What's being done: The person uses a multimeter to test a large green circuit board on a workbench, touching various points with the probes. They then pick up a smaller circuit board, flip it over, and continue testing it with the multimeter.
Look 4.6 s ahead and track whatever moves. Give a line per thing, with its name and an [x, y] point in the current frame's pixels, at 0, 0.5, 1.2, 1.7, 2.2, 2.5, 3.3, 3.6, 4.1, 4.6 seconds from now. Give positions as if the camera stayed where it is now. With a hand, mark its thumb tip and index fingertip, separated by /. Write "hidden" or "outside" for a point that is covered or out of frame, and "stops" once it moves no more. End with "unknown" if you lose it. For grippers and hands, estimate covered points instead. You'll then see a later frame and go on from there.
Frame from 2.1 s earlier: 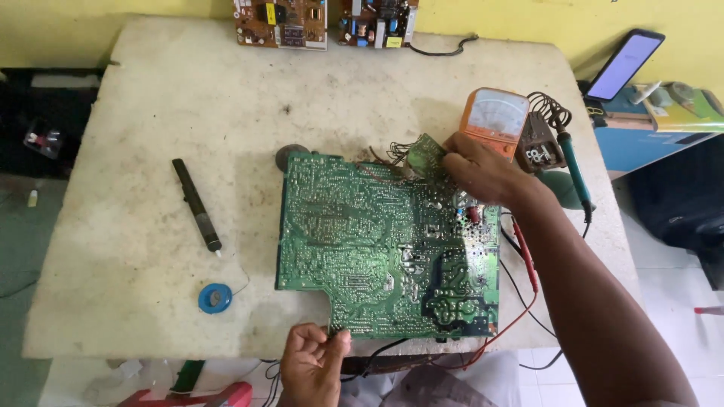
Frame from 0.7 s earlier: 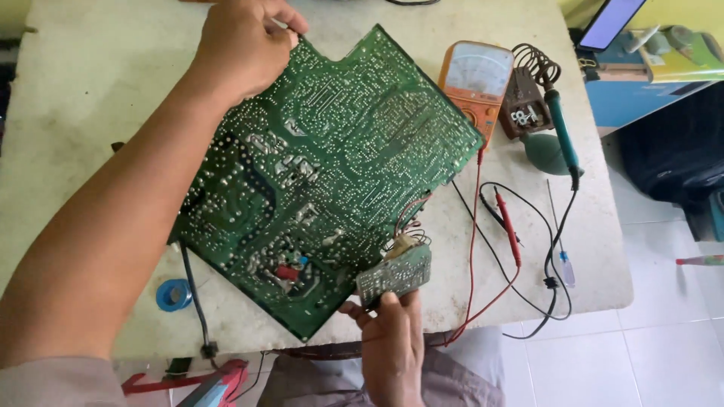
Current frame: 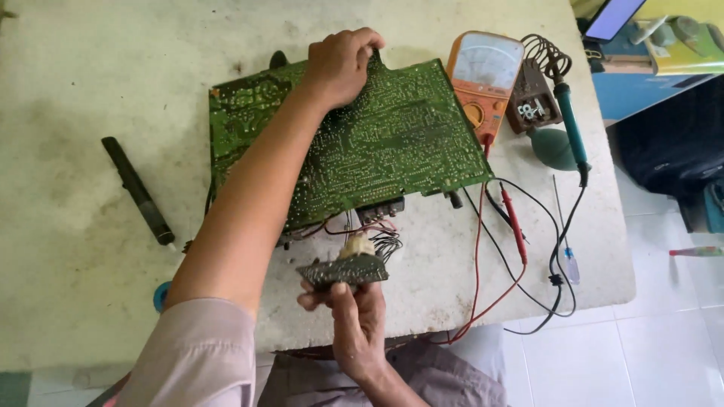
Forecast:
small green circuit board: [344, 270] [421, 283] [374, 334] [381, 276] [380, 253] [382, 252] [384, 254] [386, 255] [388, 307] [414, 266]
left hand: [363, 48]/[383, 46] [388, 189]/[392, 159] [382, 351]/[384, 284] [377, 292]/[375, 267] [379, 276]/[374, 241] [380, 274]/[373, 236] [376, 274]/[374, 242] [373, 274]/[374, 243] [366, 309]/[372, 271] [380, 282]/[382, 267]
right hand: [340, 285]/[339, 265] [439, 286]/[425, 276] [384, 309]/[397, 258] [403, 262]/[409, 250] [409, 256]/[405, 238] [409, 255]/[405, 237] [411, 268]/[412, 240] [417, 261]/[421, 245] [375, 321]/[394, 290] [414, 266]/[418, 298]

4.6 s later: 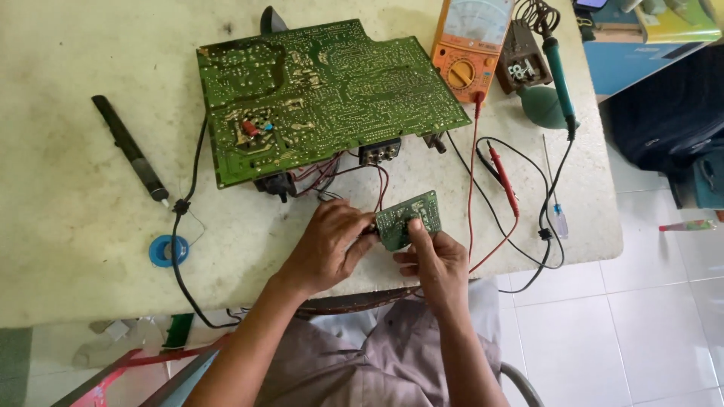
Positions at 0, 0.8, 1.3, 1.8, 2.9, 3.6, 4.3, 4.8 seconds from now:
small green circuit board: [407, 220] [381, 213] [386, 213] [373, 210] [372, 212] [372, 207] [402, 221] [402, 221]
red multimeter probe: [505, 180] [505, 180] [505, 180] [505, 180] [508, 181] [380, 234] [434, 249] [582, 238]
black multimeter probe: [491, 168] [491, 168] [491, 168] [491, 168] [504, 176] [363, 228] [352, 214] [342, 363]
left hand: [374, 237]/[376, 223] [357, 235]/[358, 211] [364, 234]/[364, 214] [352, 202]/[358, 196] [360, 221]/[355, 208] [349, 220]/[357, 214] [347, 224]/[351, 221] [346, 358]/[337, 348]
right hand: [408, 220]/[412, 252] [362, 227]/[404, 188] [377, 220]/[408, 204] [372, 227]/[395, 206] [504, 195]/[508, 194] [356, 239]/[358, 235] [420, 252]/[409, 251] [580, 253]/[611, 208]

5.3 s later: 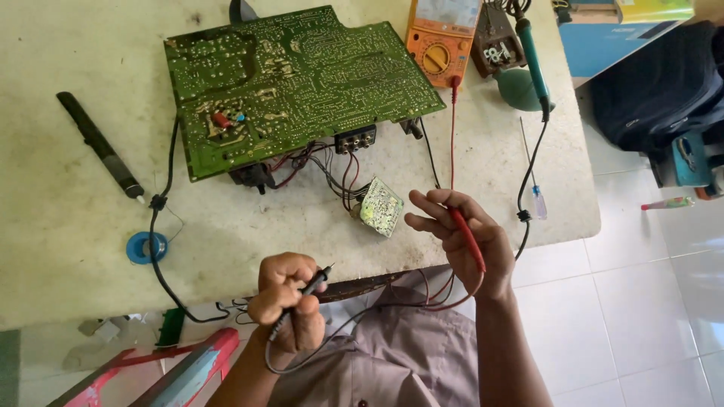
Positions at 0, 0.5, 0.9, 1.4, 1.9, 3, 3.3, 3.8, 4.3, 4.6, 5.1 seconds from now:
small green circuit board: [380, 207] [378, 204] [363, 193] stops
red multimeter probe: [466, 235] [409, 222] [381, 219] [421, 224] [406, 236] [400, 232] stops
black multimeter probe: [301, 297] [315, 240] [313, 217] [320, 217] [319, 216] [320, 221] stops
left hand: [309, 300]/[296, 299] [315, 248]/[308, 247] [340, 213]/[337, 205] [344, 212]/[342, 203] [344, 210]/[341, 202] [346, 213]/[343, 207] stops
right hand: [467, 226]/[439, 197] [368, 236]/[398, 215] [342, 212]/[375, 205] [411, 214]/[409, 190] [378, 219]/[381, 211] [370, 219]/[374, 211] stops

